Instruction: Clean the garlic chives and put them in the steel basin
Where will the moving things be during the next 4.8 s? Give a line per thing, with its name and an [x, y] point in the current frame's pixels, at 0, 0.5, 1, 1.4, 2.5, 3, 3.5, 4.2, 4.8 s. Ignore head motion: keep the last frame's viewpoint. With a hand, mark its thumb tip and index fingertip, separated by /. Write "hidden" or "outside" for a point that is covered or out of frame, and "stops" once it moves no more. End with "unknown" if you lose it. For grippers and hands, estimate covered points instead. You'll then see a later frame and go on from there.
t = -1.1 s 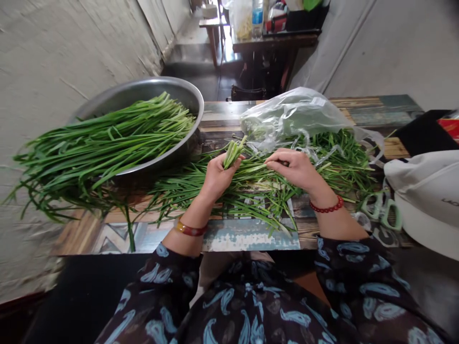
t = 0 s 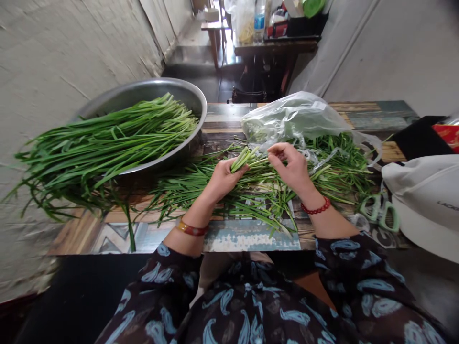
left hand: [250, 166]/[245, 175] [252, 169]/[244, 176] [251, 166]/[239, 175] [250, 167]/[245, 172] [254, 173]/[250, 174] [253, 171]/[246, 177] [253, 171]/[249, 175] [256, 172]/[253, 171] [256, 174]/[250, 178]
right hand: [269, 156]/[269, 153] [266, 152]/[265, 160] [271, 153]/[273, 156] [275, 152]/[273, 160] [268, 158]/[267, 162] [291, 139]/[289, 154] [266, 161]/[264, 160] [261, 158]/[263, 165] [262, 160]/[261, 168]

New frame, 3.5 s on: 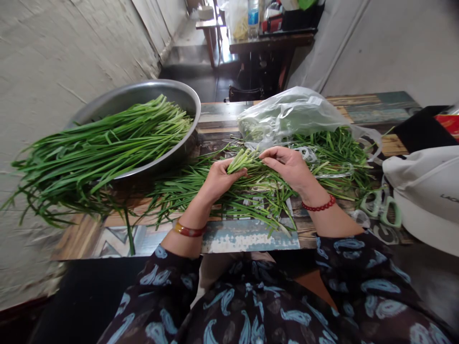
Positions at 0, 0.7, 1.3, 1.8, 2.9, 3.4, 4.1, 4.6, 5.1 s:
large bunch of garlic chives: [237, 163] [237, 165] [238, 166] [237, 164] [237, 165] [216, 154] [213, 154] [223, 155] [236, 164]
left hand: [249, 171]/[246, 174] [252, 171]/[250, 171] [252, 174]/[247, 178] [248, 171]/[241, 180] [250, 172]/[246, 178] [232, 155]/[232, 156] [230, 151]/[227, 155] [238, 157]/[234, 162] [251, 173]/[247, 172]
right hand: [261, 160]/[260, 159] [257, 158]/[259, 164] [258, 160]/[257, 167] [275, 149]/[274, 163] [265, 155]/[264, 151] [247, 184]/[245, 181] [267, 163]/[265, 168] [268, 164]/[267, 168] [262, 163]/[261, 167]

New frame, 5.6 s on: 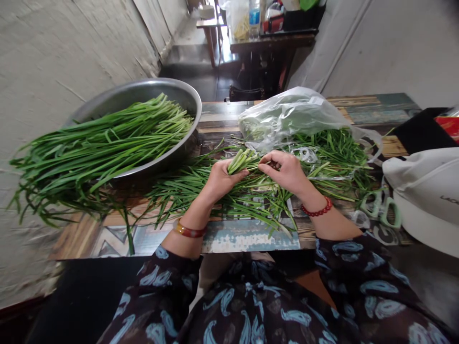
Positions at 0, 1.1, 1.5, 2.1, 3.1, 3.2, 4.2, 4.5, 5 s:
large bunch of garlic chives: [237, 163] [238, 164] [240, 166] [228, 157] [234, 161] [234, 161] [233, 160] [236, 163] [225, 155]
left hand: [250, 173]/[243, 176] [250, 173]/[244, 176] [251, 174]/[247, 176] [245, 163]/[240, 164] [249, 169]/[242, 174] [248, 170]/[242, 174] [250, 169]/[249, 165] [249, 170]/[242, 176] [243, 160]/[240, 167]
right hand: [260, 165]/[260, 167] [264, 163]/[260, 152] [262, 164]/[259, 163] [268, 170]/[266, 174] [261, 164]/[262, 164] [259, 164]/[261, 166] [261, 164]/[261, 169] [270, 153]/[264, 157] [267, 163]/[258, 159]

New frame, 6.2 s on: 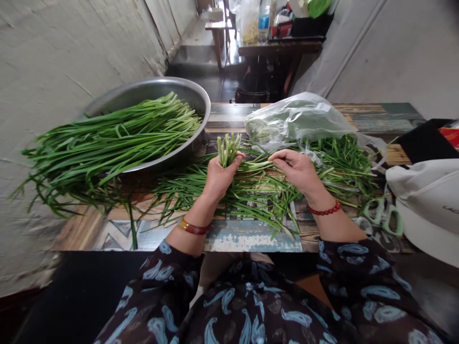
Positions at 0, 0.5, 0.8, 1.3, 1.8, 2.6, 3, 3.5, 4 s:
large bunch of garlic chives: [227, 154] [236, 157] [239, 159] [224, 153] [250, 170] [219, 149] [139, 104] [206, 121] [211, 131]
left hand: [244, 157]/[245, 157] [250, 167]/[249, 165] [252, 169]/[250, 167] [241, 155]/[242, 157] [254, 174]/[254, 179] [236, 153]/[237, 158] outside/[99, 31] [162, 14]/[174, 10] [210, 59]/[205, 64]
right hand: [273, 161]/[269, 161] [281, 150]/[273, 150] [260, 162]/[261, 160] [270, 155]/[270, 158] [269, 159]/[266, 160] [240, 192]/[240, 163] [240, 189]/[238, 166] [256, 163]/[250, 153] [222, 147]/[219, 149]

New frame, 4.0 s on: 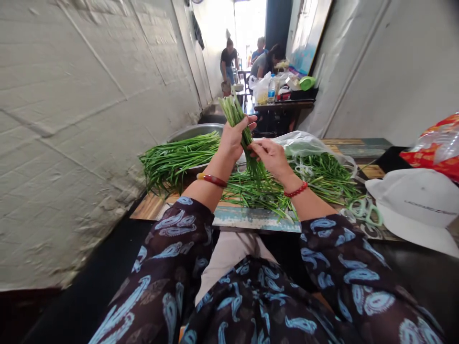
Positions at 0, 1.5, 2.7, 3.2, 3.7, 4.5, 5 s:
large bunch of garlic chives: [246, 140] [237, 134] [204, 151] [209, 162] [241, 187] [234, 178] [248, 186]
left hand: [249, 115]/[246, 117] [226, 92]/[225, 105] [172, 121]/[168, 129] [189, 121]/[185, 130] unknown
right hand: [251, 145]/[248, 149] [248, 162]/[252, 165] [284, 159]/[279, 163] [271, 154]/[269, 157] [234, 159]/[234, 150] [285, 150]/[279, 156] [282, 170]/[279, 179]

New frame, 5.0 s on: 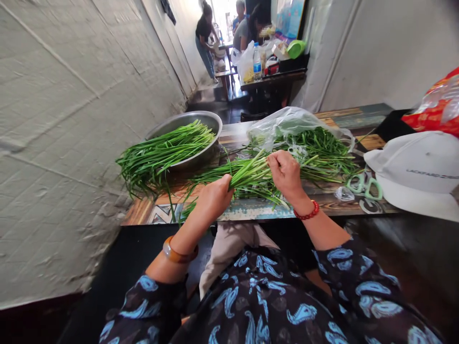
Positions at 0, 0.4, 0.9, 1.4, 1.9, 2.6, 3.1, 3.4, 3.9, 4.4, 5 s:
large bunch of garlic chives: [235, 179] [236, 178] [233, 175] [125, 138] [163, 146] [168, 143] stops
small bunch of garlic chives: hidden hidden hidden hidden hidden [238, 175] [235, 169] [245, 165] [237, 157] [247, 157] [246, 157]
left hand: [229, 190]/[230, 187] [231, 189]/[232, 187] [227, 188]/[228, 187] [171, 127]/[172, 123] [188, 151]/[186, 140] [241, 188]/[245, 185] [249, 173]/[250, 175] [248, 165]/[248, 169] [234, 152]/[236, 154] [244, 157]/[248, 159] [245, 160]/[246, 163]
right hand: [267, 156]/[267, 166] [276, 155]/[273, 165] [286, 155]/[284, 163] [283, 170]/[282, 171] [284, 171]/[282, 171] [273, 157]/[271, 160] [266, 137]/[265, 141] [268, 147]/[267, 151] [264, 153]/[263, 155] [257, 152]/[257, 155] [255, 153]/[255, 153]

